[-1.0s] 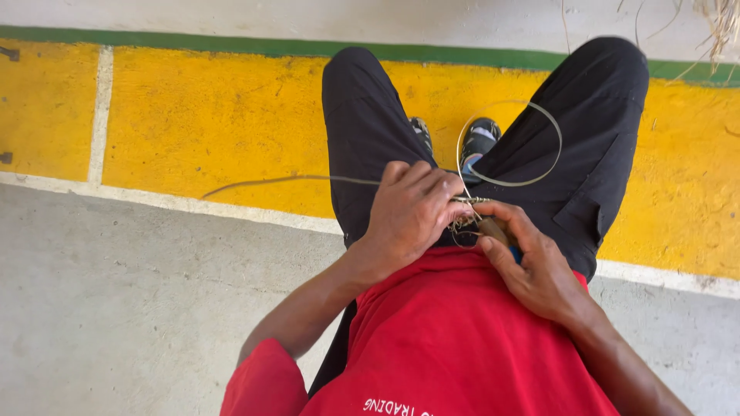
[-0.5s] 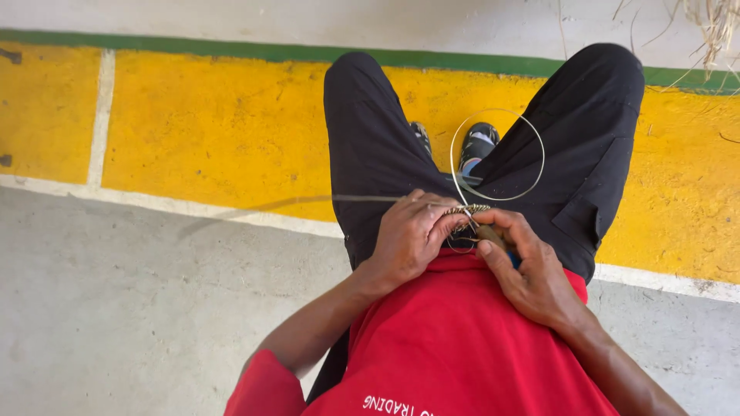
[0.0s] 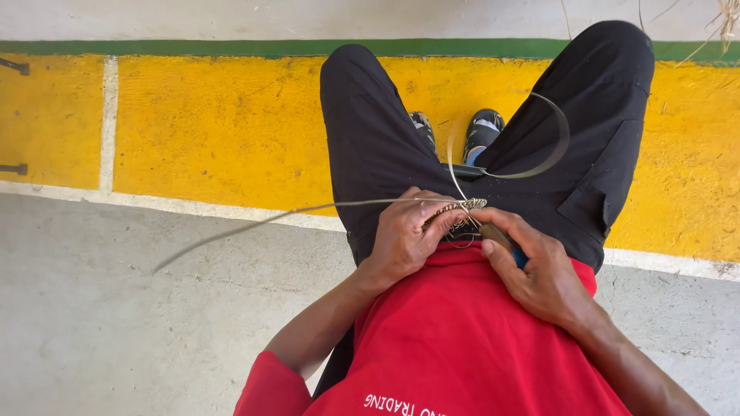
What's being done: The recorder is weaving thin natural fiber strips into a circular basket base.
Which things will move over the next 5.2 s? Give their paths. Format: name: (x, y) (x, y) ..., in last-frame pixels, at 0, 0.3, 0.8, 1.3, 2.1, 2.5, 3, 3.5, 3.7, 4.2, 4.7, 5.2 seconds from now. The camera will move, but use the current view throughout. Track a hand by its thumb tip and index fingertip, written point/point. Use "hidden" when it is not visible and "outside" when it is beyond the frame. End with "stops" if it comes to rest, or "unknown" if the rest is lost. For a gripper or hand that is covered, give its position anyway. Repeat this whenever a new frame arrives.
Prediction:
woven basket base with trailing fiber strips: (464, 208) (463, 213) (464, 207) (465, 211) (463, 213) (468, 209) (472, 214) (473, 215) (473, 213) (476, 213) stops
left hand: (462, 216)/(460, 206) (460, 224)/(460, 213) (462, 218)/(462, 205) (465, 226)/(466, 210) (465, 231)/(466, 212) (466, 222)/(467, 205) (468, 233)/(471, 212) (469, 229)/(473, 209) (473, 231)/(476, 207) (471, 232)/(475, 204) (470, 227)/(475, 205) (471, 222)/(474, 201)

